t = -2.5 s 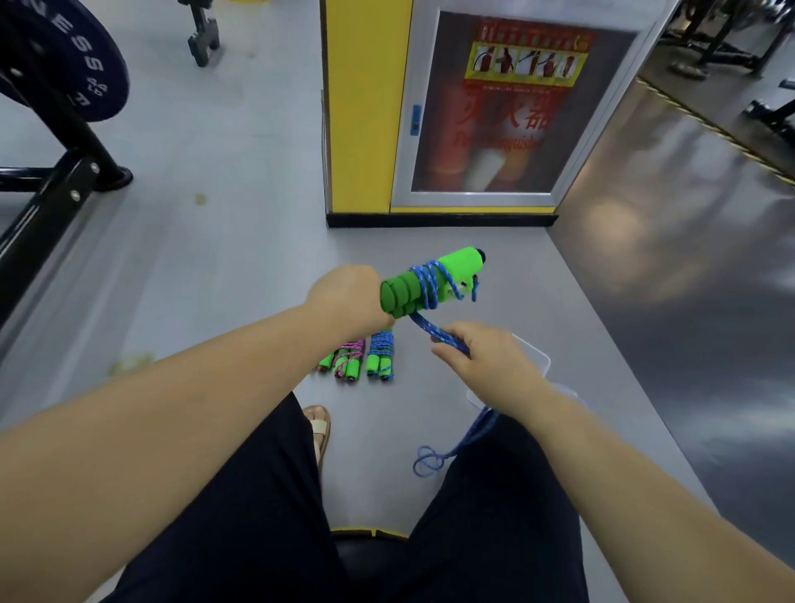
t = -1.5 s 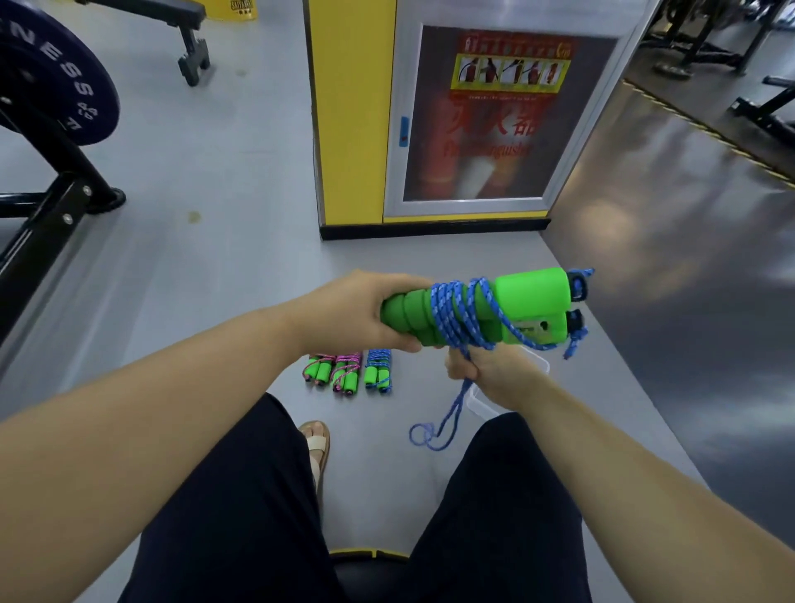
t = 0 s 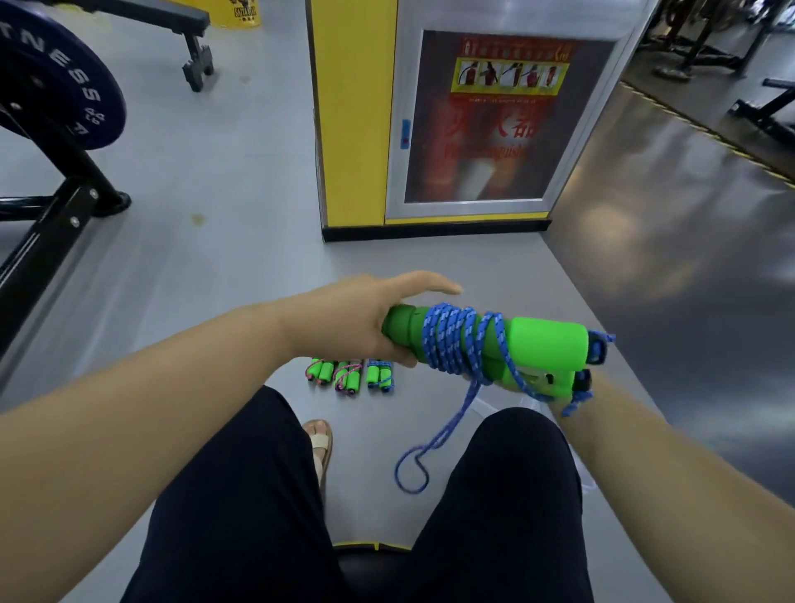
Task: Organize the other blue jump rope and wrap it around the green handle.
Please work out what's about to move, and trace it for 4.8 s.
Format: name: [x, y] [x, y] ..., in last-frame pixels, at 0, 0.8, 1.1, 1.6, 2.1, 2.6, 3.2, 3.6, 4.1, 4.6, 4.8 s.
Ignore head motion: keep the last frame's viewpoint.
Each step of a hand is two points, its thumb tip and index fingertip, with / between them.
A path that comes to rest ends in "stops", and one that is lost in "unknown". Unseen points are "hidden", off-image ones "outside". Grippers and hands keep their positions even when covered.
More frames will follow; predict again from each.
blue jump rope with green handles: [478, 346] [421, 313] [459, 361] [489, 409] [458, 302] [417, 307] [484, 406] [478, 427] [425, 379] [423, 371] [435, 378]
left hand: [421, 363]/[461, 302] [382, 332]/[373, 319] [397, 358]/[401, 343] [425, 414]/[439, 378] [426, 356]/[428, 332] [400, 352]/[384, 323] [425, 385]/[447, 345] [430, 353]/[464, 349] [466, 362]/[441, 340] [454, 357]/[454, 326] [457, 357]/[472, 337]
right hand: [443, 330]/[453, 353] [397, 366]/[418, 373] [418, 349]/[412, 340] [454, 359]/[458, 375] [438, 369]/[419, 375] [420, 367]/[426, 364] [438, 356]/[449, 360] [456, 368]/[430, 377] [431, 325]/[428, 337] [475, 339]/[449, 331] [498, 339]/[454, 316]

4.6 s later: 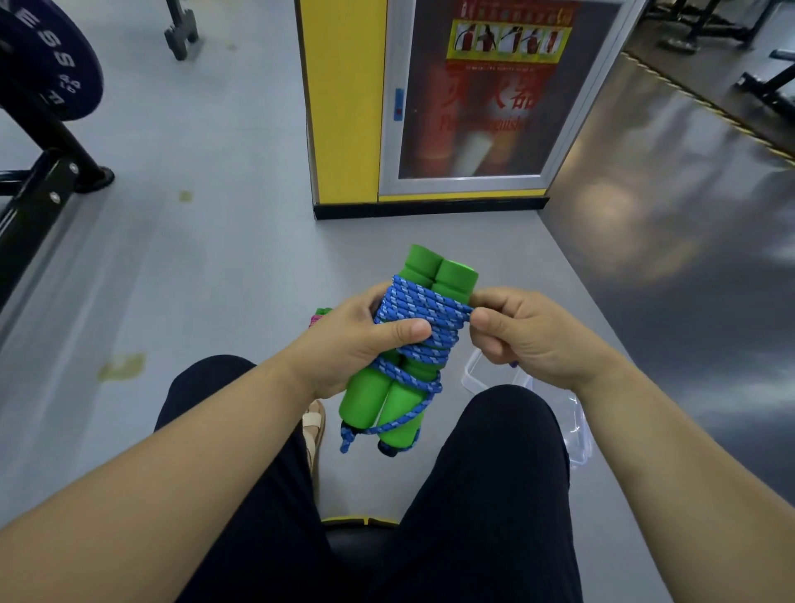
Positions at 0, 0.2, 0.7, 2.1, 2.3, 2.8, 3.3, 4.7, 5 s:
blue jump rope with green handles: [409, 346] [420, 353] [418, 354] [398, 352] [410, 353] [409, 353] [402, 359] [403, 382] [409, 372]
left hand: [439, 330]/[442, 300] [441, 330]/[461, 310] [430, 317]/[469, 333] [432, 345]/[427, 302] [436, 342]/[440, 305] [438, 339]/[439, 300] [439, 346]/[429, 305] [445, 370]/[435, 333] [451, 356]/[441, 324]
right hand: [463, 312]/[437, 304] [486, 310]/[442, 288] [435, 281]/[418, 302] [461, 288]/[453, 283] [463, 274]/[456, 261] [463, 285]/[456, 275] [439, 310]/[441, 303] [435, 334]/[440, 327] [454, 316]/[452, 315]

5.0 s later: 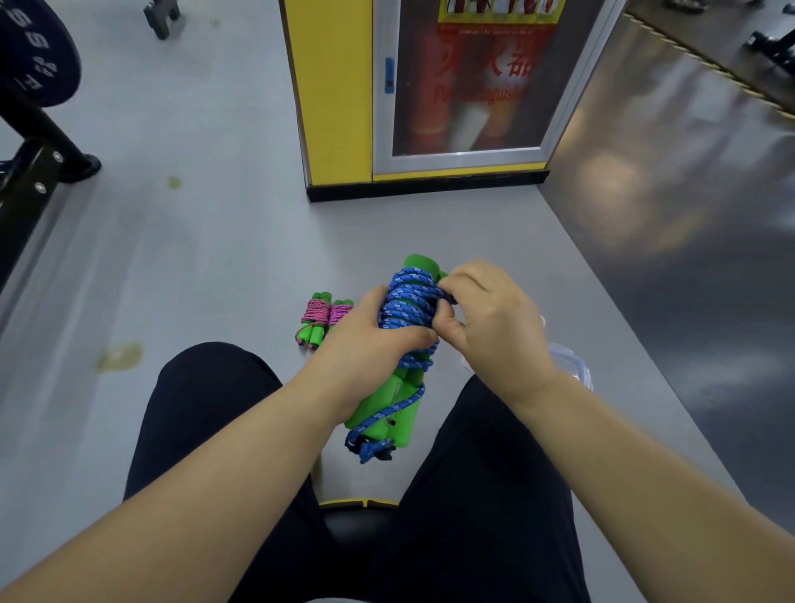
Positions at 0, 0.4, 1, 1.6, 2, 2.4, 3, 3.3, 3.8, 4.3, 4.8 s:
blue jump rope with green handles: [400, 352] [399, 345] [400, 350] [401, 358] [405, 345] [408, 355] [408, 369] [408, 361] [402, 369] [403, 366] [406, 352]
left hand: [442, 334]/[431, 301] [423, 323]/[434, 300] [417, 323]/[444, 304] [424, 340]/[441, 311] [432, 328]/[444, 297] [436, 341]/[443, 301] [441, 353]/[437, 319] [454, 348]/[440, 312] [448, 352]/[428, 324] [440, 348]/[425, 319] [443, 333]/[427, 305]
right hand: [446, 293]/[445, 291] [443, 278]/[432, 253] [452, 282]/[440, 261] [453, 292]/[447, 272] [465, 272]/[454, 258] [447, 287]/[446, 274] [444, 309]/[450, 311] [459, 298]/[455, 299] [446, 316]/[437, 308] [437, 313]/[422, 305] [450, 294]/[444, 279]

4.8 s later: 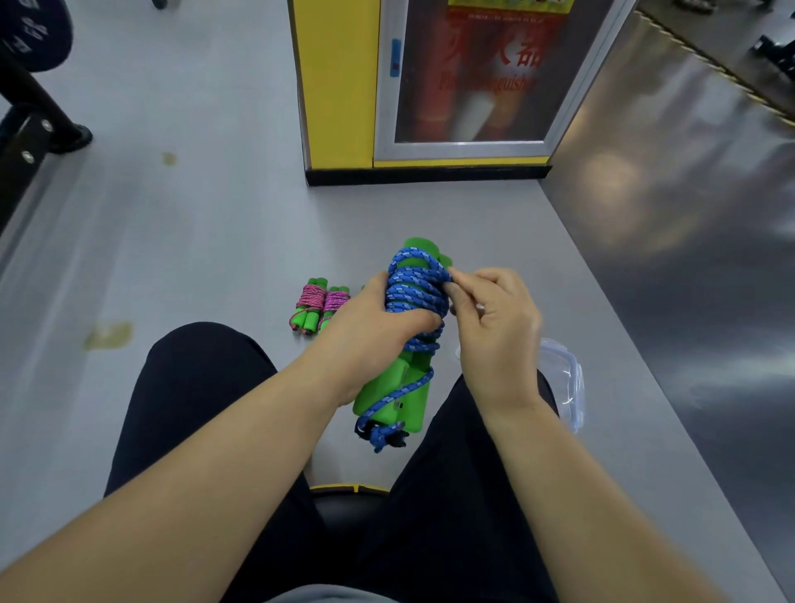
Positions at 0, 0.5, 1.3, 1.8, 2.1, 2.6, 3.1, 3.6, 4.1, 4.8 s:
blue jump rope with green handles: [406, 338] [398, 343] [402, 350] [404, 348] [409, 337] [405, 351] [402, 332] [403, 359] [411, 362] [405, 340]
left hand: [445, 320]/[429, 291] [435, 323]/[424, 296] [445, 333]/[429, 306] [444, 331]/[427, 304] [447, 318]/[432, 291] [446, 334]/[434, 303] [447, 316]/[434, 285] [441, 345]/[441, 316] [447, 348]/[444, 322] [443, 320]/[428, 294]
right hand: [453, 281]/[447, 265] [438, 285]/[431, 267] [448, 294]/[441, 292] [447, 300]/[447, 300] [453, 287]/[445, 287] [454, 305]/[451, 306] [449, 279]/[452, 289] [454, 312]/[447, 309] [451, 301]/[455, 302] [437, 288]/[439, 302]

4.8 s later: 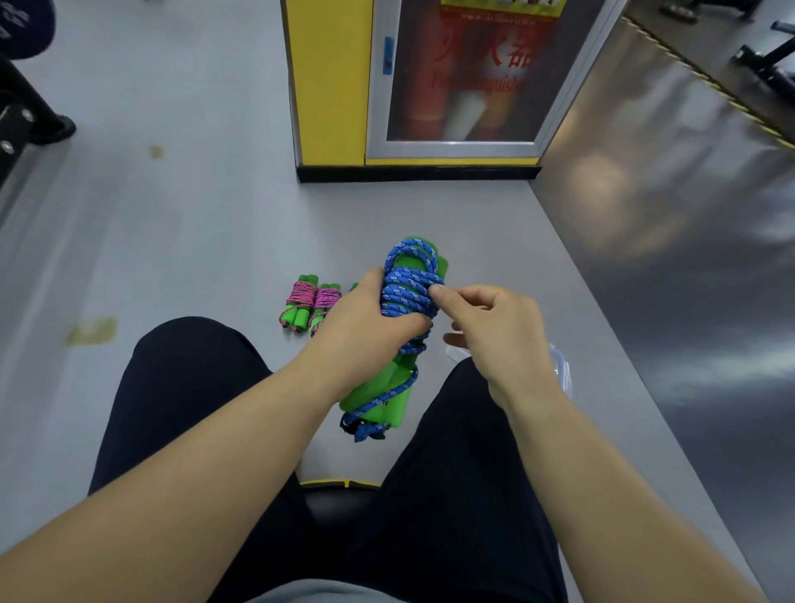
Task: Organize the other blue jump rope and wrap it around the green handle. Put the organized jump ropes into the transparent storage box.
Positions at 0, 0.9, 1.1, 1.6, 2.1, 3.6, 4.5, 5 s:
blue jump rope with green handles: [397, 333] [411, 333] [407, 332] [410, 339] [413, 344] [400, 316] [395, 317] [390, 324]
transparent plastic storage box: [461, 349] [461, 349] [461, 349] [461, 349] hidden [485, 323] [427, 364] [424, 367]
left hand: [435, 313]/[420, 288] [450, 321]/[433, 265] [450, 319]/[430, 260] [449, 330]/[433, 272] [439, 328]/[453, 326] [404, 331]/[394, 335] [398, 340]/[386, 349] [383, 332]/[375, 334]
right hand: [430, 282]/[432, 296] [454, 288]/[452, 309] [446, 289]/[452, 308] [488, 307]/[487, 304] [451, 269]/[439, 268] [460, 357]/[457, 348] [453, 346]/[464, 335] [458, 351]/[461, 343]

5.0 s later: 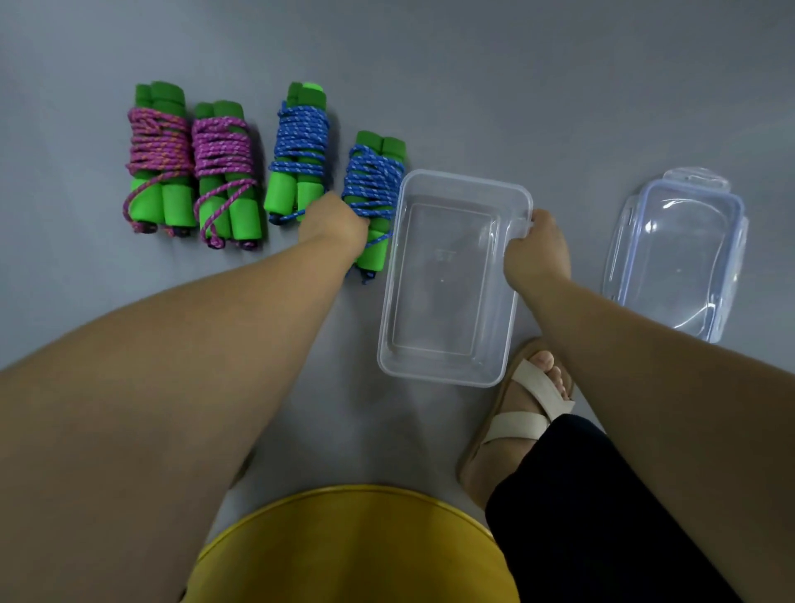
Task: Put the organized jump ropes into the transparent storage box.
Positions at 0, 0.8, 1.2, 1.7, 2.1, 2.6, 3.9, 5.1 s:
blue jump rope with green handles: [370, 201] [440, 278] [408, 284] [406, 285] [407, 284] [407, 284] [407, 284] [414, 283]
blue jump rope with green handles: [299, 152] [299, 152] [299, 152] [299, 152] [300, 154] [376, 157] [471, 294] [463, 285]
left hand: [361, 212]/[347, 213] [384, 278]/[373, 257] [377, 289]/[382, 264] [374, 259]/[373, 259] [331, 195]/[275, 158] [385, 231]/[342, 173] [461, 312]/[443, 263] [415, 304]/[430, 247]
right hand: [527, 242]/[532, 214] [433, 263]/[433, 261] [421, 271]/[436, 269] [410, 253]/[438, 222] [409, 223]/[426, 202] [375, 69]/[381, 89] [462, 378]/[459, 337] [430, 287]/[443, 226]

